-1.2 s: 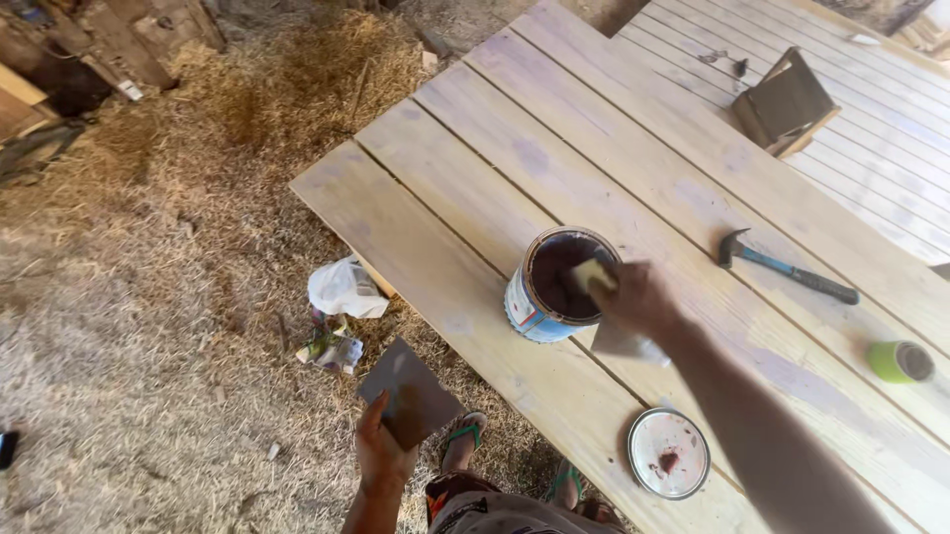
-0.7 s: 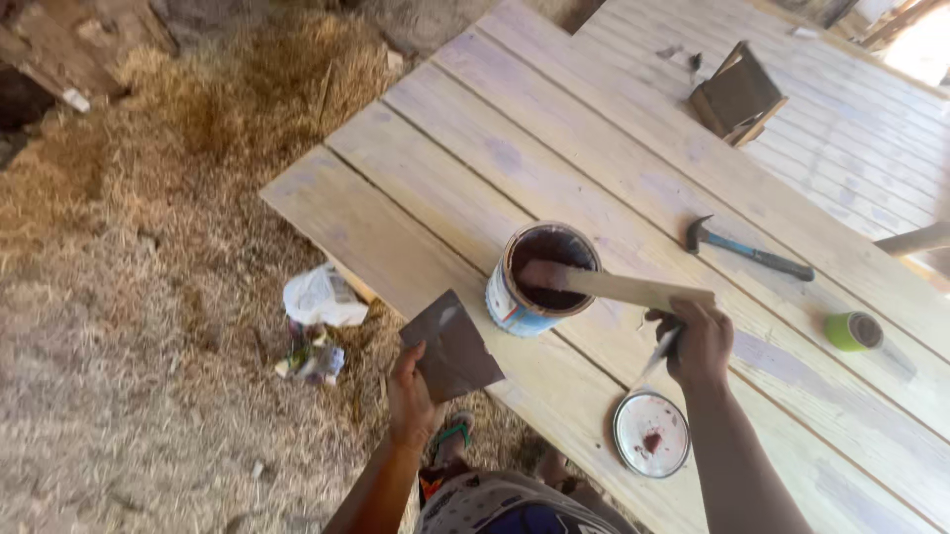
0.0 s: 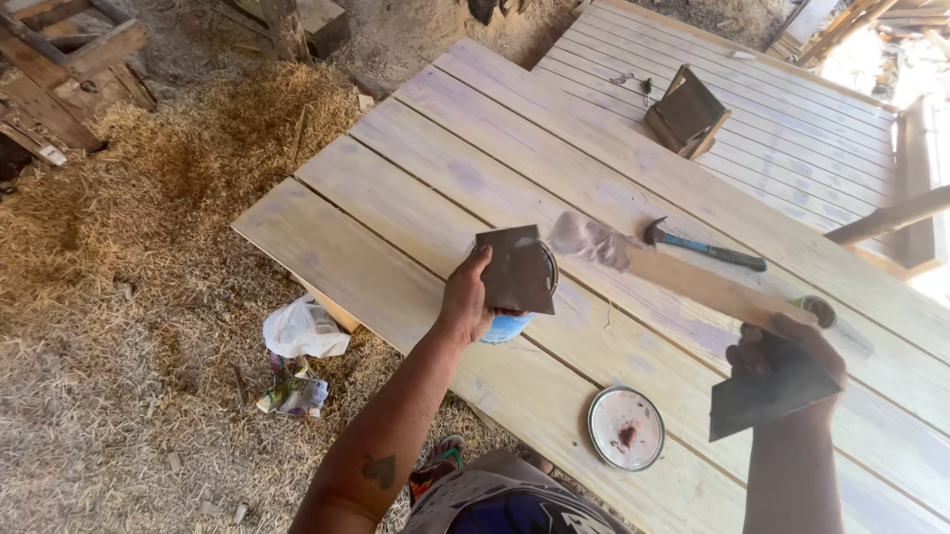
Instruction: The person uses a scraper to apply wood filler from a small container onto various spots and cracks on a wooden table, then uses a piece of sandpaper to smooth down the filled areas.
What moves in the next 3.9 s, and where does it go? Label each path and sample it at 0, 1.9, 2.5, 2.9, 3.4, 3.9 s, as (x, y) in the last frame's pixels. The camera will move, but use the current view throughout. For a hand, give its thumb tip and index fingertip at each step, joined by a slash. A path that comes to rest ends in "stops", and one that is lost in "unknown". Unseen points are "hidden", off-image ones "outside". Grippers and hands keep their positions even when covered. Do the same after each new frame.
wooden stirring stick: (686, 279) (623, 271) (564, 241) stops
wide metal scraper plate: (515, 270) (463, 321) (497, 365) (560, 359) (566, 358) (614, 358)
smaller metal scraper blade: (764, 398) (686, 347) (696, 438) (658, 434) (666, 426) (673, 346)
left hand: (486, 244)/(503, 243) (430, 316)/(453, 305) (463, 359)/(487, 349) (532, 346)/(545, 344) (541, 351)/(552, 346) (600, 370)/(606, 344)
right hand: (780, 313)/(776, 304) (680, 288)/(672, 286) (714, 411)/(692, 409) (658, 439)/(651, 432) (667, 430)/(659, 424) (670, 369)/(663, 352)

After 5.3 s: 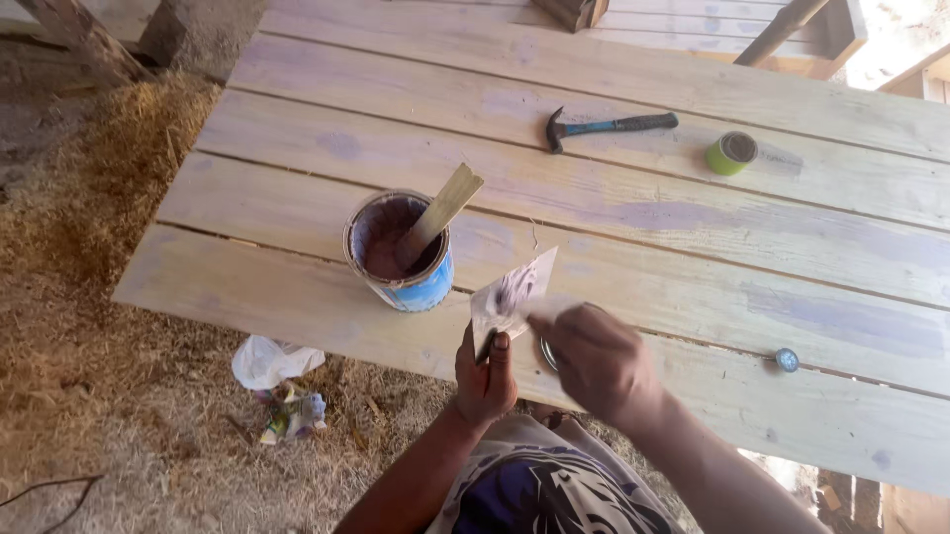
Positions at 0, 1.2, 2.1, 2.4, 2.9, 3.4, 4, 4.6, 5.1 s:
wide metal scraper plate: (509, 301) (509, 295) (512, 292) (512, 287) (513, 290) (510, 289) (500, 285) (504, 292) (497, 280)
smaller metal scraper blade: (552, 309) (559, 303) (568, 279) (563, 273) (567, 286) (559, 297) (553, 299) (557, 300) (541, 305)
left hand: (503, 337)/(506, 308) (497, 336)/(502, 303) (497, 330)/(503, 297) (497, 326)/(503, 296) (497, 325)/(505, 294) (495, 322)/(503, 304) (486, 327)/(490, 299) (484, 331)/(495, 311) (480, 320)/(486, 304)
right hand: (550, 323)/(541, 310) (557, 314)/(538, 303) (557, 303)/(542, 289) (558, 304)/(540, 287) (565, 305)/(542, 291) (565, 312)/(536, 292) (553, 308)/(529, 295) (554, 324)/(531, 302) (547, 313)/(518, 297)

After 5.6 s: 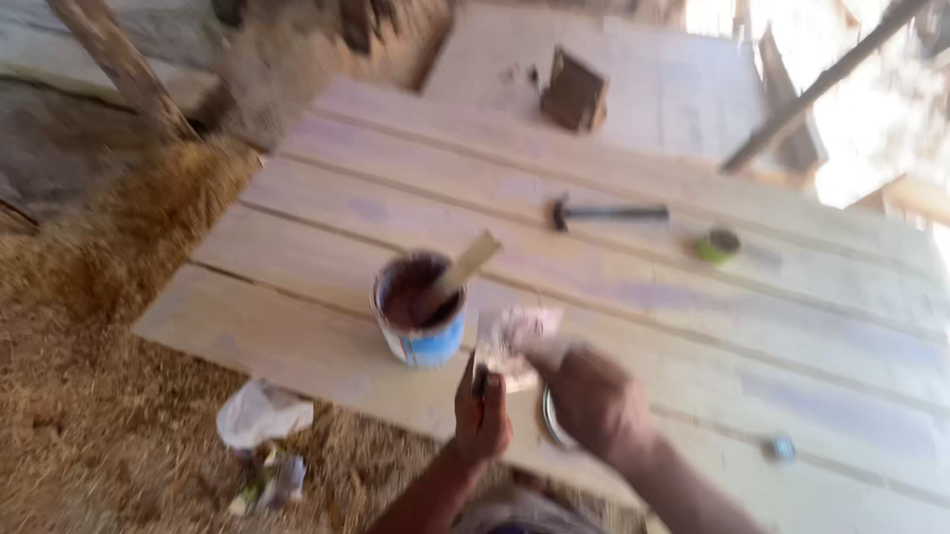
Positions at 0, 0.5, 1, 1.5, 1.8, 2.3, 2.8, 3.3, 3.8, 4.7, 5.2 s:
wide metal scraper plate: (515, 346) (494, 329) (494, 336) (546, 355) (586, 363) (647, 426) outside outside outside outside outside
smaller metal scraper blade: (546, 352) (574, 325) (583, 340) (590, 341) (659, 352) (689, 421) outside outside outside outside outside
left hand: (492, 369)/(497, 352) (463, 346)/(466, 322) (450, 339)/(454, 314) (509, 328)/(521, 316) (551, 344)/(557, 327) (614, 427)/(608, 403) outside/(829, 516) outside outside outside outside
right hand: (566, 359)/(532, 335) (574, 353)/(565, 334) (585, 360)/(576, 344) (585, 343)/(558, 270) (662, 311)/(619, 259) (692, 387)/(669, 372) outside outside outside outside outside

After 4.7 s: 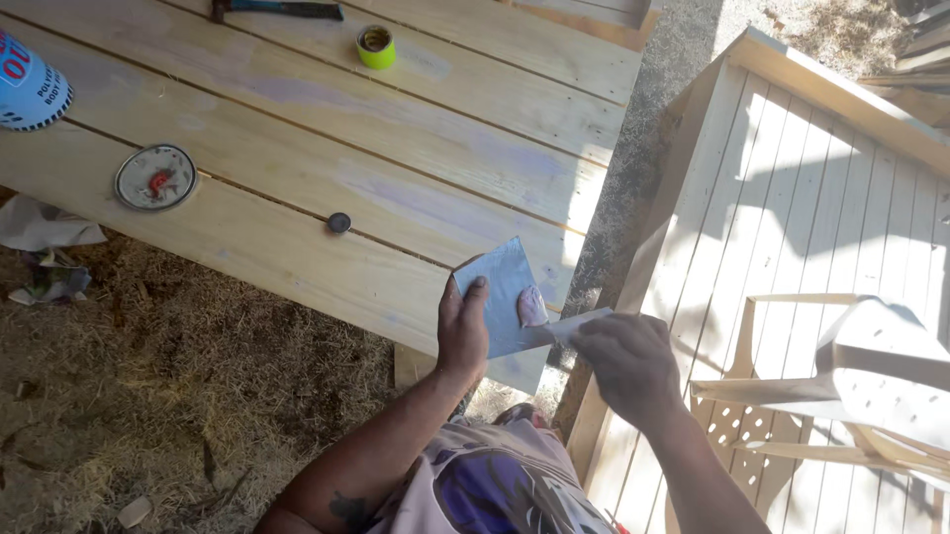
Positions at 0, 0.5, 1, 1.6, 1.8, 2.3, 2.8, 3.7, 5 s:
wide metal scraper plate: (502, 300) (457, 244) (479, 371) (492, 361) (505, 359) (498, 345) (515, 341) (507, 330) (504, 305)
smaller metal scraper blade: (582, 325) (549, 253) (522, 251) (522, 245) (466, 217) (556, 265) (611, 222) (585, 221) (609, 228)
left hand: (480, 278)/(488, 263) (436, 253)/(415, 239) (454, 395)/(434, 381) (472, 389)/(456, 373) (484, 387)/(467, 370) (479, 375)/(466, 357) (491, 355)/(482, 339) (480, 333)/(468, 322) (473, 303)/(462, 288)
right hand: (586, 350)/(578, 333) (542, 255)/(536, 259) (521, 243)/(518, 253) (528, 230)/(523, 238) (475, 213)/(464, 225) (559, 261)/(555, 267) (610, 224)/(609, 227) (588, 207)/(575, 204) (600, 217)/(603, 208)

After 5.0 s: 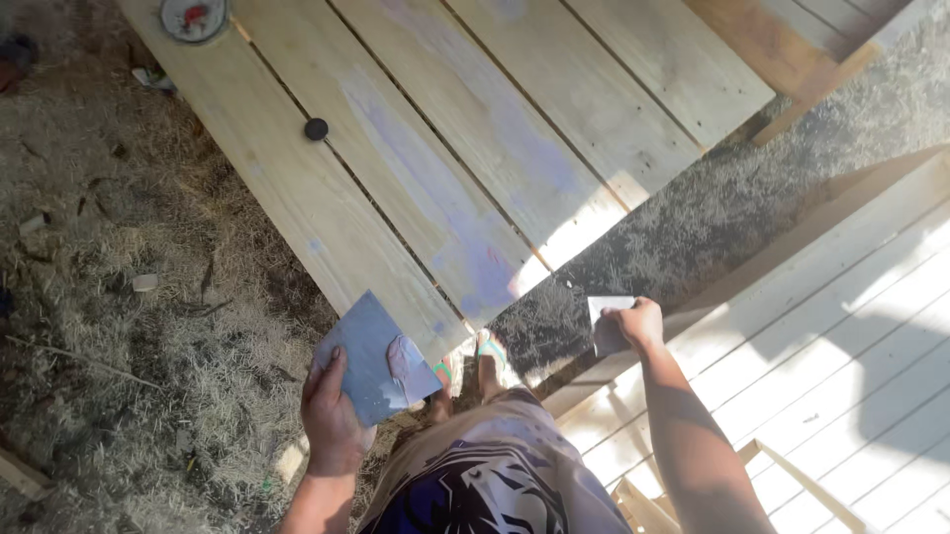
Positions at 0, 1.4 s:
wide metal scraper plate: (376, 359) (360, 437)
smaller metal scraper blade: (609, 322) (493, 478)
left hand: (337, 342)/(348, 318) (305, 425)/(329, 388)
right hand: (606, 305)/(617, 298) (503, 482)/(496, 458)

